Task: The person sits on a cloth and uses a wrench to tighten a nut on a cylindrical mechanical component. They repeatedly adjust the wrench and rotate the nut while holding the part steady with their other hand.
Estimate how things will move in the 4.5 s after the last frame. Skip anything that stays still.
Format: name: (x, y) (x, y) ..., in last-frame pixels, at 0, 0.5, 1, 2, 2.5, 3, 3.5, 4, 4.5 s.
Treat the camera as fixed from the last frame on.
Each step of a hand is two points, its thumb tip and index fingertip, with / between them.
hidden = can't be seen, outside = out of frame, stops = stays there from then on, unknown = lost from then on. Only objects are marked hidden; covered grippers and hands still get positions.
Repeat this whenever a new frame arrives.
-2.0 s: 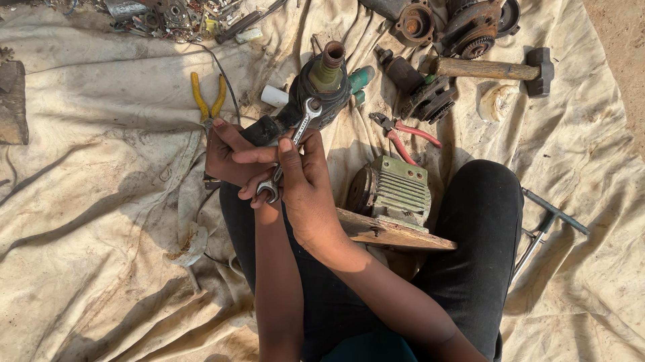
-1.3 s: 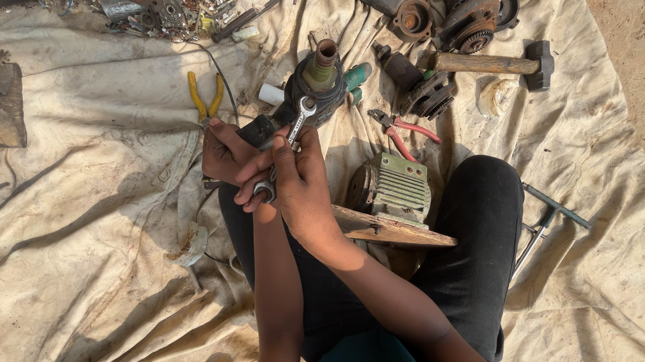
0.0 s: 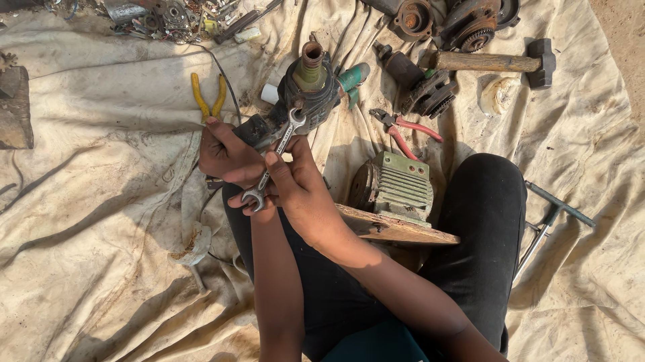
silver open-ended wrench: (275, 158) (265, 143) (275, 149) (357, 103) (342, 147) (324, 159) (352, 126) (369, 116) (374, 135)
dark metal pump housing with brass nozzle and green hose: (299, 102) (301, 99) (303, 100) (308, 108) (308, 102) (314, 101) (312, 101) (311, 103) (310, 112)
left hand: (205, 119)/(233, 136) (210, 118)/(236, 138) (211, 118)/(237, 136) (218, 117)/(240, 141) (216, 116)/(241, 139) (221, 115)/(243, 134) (225, 111)/(246, 135) (221, 113)/(242, 136) (216, 116)/(239, 133)
right hand: (271, 153)/(268, 153) (261, 134)/(260, 130) (275, 142)/(272, 142) (356, 108)/(350, 96) (337, 144)/(341, 156) (322, 153)/(321, 163) (346, 124)/(347, 132) (371, 116)/(375, 130) (378, 136)/(373, 140)

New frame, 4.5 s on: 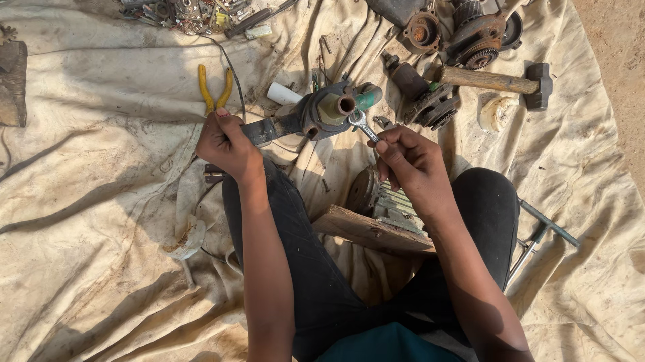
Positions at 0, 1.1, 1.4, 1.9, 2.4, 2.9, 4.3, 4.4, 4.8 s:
silver open-ended wrench: (377, 142) (367, 119) (348, 114) (352, 107) (356, 130) (347, 111) (367, 167) (356, 175) (357, 174)
dark metal pump housing with brass nozzle and green hose: (313, 114) (306, 140) (303, 139) (298, 135) (298, 126) (297, 118) (308, 143) stops
left hand: (219, 109)/(241, 129) (212, 125)/(231, 145) (206, 125)/(227, 144) (197, 117)/(227, 140) (191, 111)/(225, 128) (199, 112)/(226, 131) (215, 124)/(233, 140) (212, 121)/(231, 137) (210, 120)/(230, 136)
right hand: (381, 142)/(375, 147) (374, 116)/(374, 112) (351, 112)/(366, 95) (356, 115)/(361, 99) (351, 129)/(362, 150) (344, 111)/(358, 139) (365, 175)/(366, 160) (357, 180)/(356, 167) (355, 178)/(353, 170)

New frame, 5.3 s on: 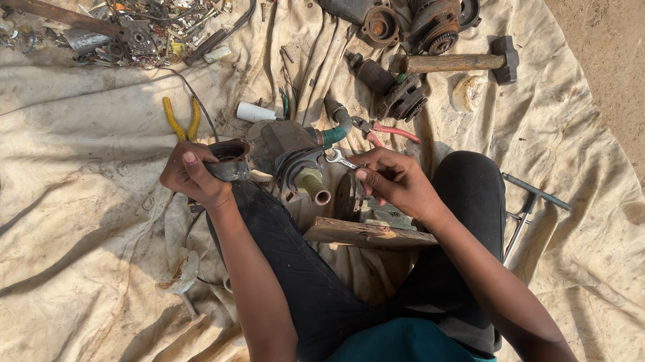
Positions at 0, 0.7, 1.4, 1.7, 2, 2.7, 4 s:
silver open-ended wrench: (358, 169) (347, 183) (340, 146) (335, 150) (331, 146) (333, 146) (318, 106)
dark metal pump housing with brass nozzle and green hose: (286, 154) (284, 158) (284, 156) (285, 156) (286, 156) (288, 151) (284, 140)
left hand: (187, 153)/(211, 161) (186, 155)/(211, 164) (186, 164)/(211, 170) (175, 176)/(213, 172) (167, 195)/(210, 171) (173, 174)/(216, 167) (186, 164)/(212, 163)
right hand: (359, 175)/(348, 166) (345, 187)/(338, 181) (356, 146)/(348, 148) (342, 152)/(332, 146) (344, 137)/(325, 123) (337, 152)/(337, 143) (337, 100)/(328, 73)

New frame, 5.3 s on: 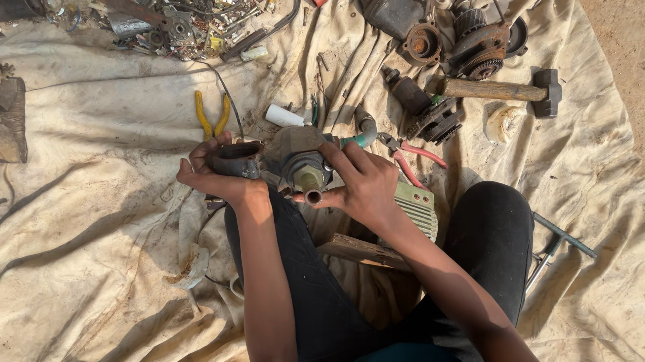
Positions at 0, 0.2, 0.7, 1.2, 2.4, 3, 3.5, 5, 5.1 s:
silver open-ended wrench: hidden hidden (422, 180) (407, 163) (336, 169) (356, 166) (332, 173) (295, 168) (302, 170)
dark metal pump housing with brass nozzle and green hose: (297, 158) (300, 166) (352, 192) (356, 172) (302, 177) (295, 177) stops
left hand: (181, 166)/(212, 151) (185, 158)/(217, 156) (219, 158)/(231, 173) (317, 171)/(312, 123) (251, 163)/(271, 163) (231, 169)/(286, 146) (243, 169)/(278, 147) (257, 154)/(268, 161) (258, 157)/(275, 157)
right hand: (296, 201)/(328, 148) (304, 226)/(327, 171) (366, 223)/(400, 168) (354, 195)/(394, 154) (337, 188)/(338, 164) (353, 170)/(350, 159) (326, 183)/(321, 156) (301, 178)/(301, 172) (308, 178)/(305, 169)

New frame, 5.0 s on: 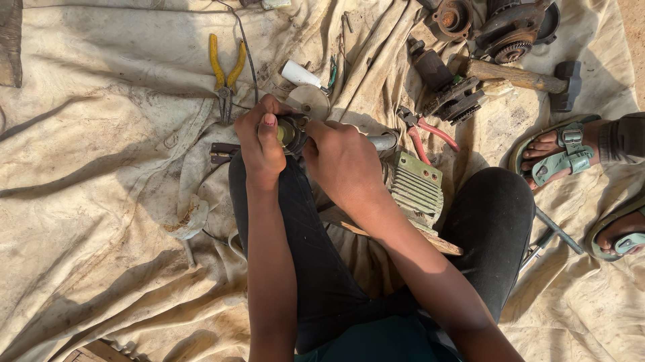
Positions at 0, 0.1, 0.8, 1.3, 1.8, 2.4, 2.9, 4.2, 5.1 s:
silver open-ended wrench: (305, 131) (312, 134) (314, 120) (309, 119) (309, 116) (358, 109) (331, 141) (326, 120) (318, 113)
dark metal pump housing with brass nozzle and green hose: (296, 139) (301, 139) (309, 137) (300, 136) (308, 137) stops
left hand: (269, 110)/(276, 123) (269, 114)/(284, 119) (268, 106)/(290, 112) (260, 104)/(291, 109) (263, 109)/(293, 109) (269, 105)/(300, 111) (272, 107)/(294, 105) (277, 99)/(300, 104) (273, 101)/(296, 103)
right hand: (310, 142)/(310, 137) (317, 144)/(315, 133) (345, 127)/(333, 117) (316, 135)/(327, 123) (320, 127)/(332, 103) (359, 124)/(351, 102) (329, 150)/(322, 125) (327, 123)/(341, 106) (313, 139)/(320, 94)

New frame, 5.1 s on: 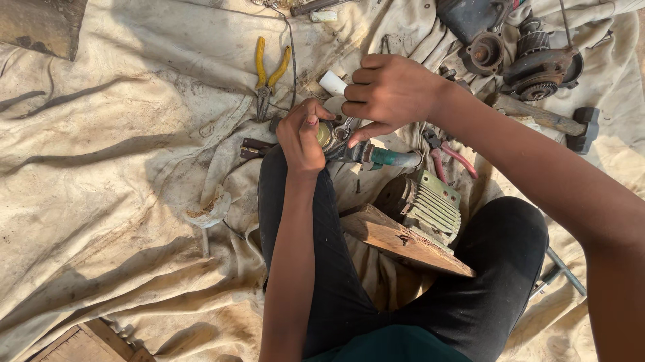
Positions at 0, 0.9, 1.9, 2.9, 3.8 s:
silver open-ended wrench: (349, 123) (334, 134) (343, 167) (329, 125) (343, 163)
left hand: (312, 105)/(329, 111) (317, 124)/(329, 129) (314, 108)/(332, 113) (303, 108)/(324, 115) (307, 102)/(325, 111)
right hand: (341, 146)/(354, 105) (357, 133)/(354, 83) (340, 153)/(334, 166) (348, 135)/(372, 100) (338, 152)/(334, 166)

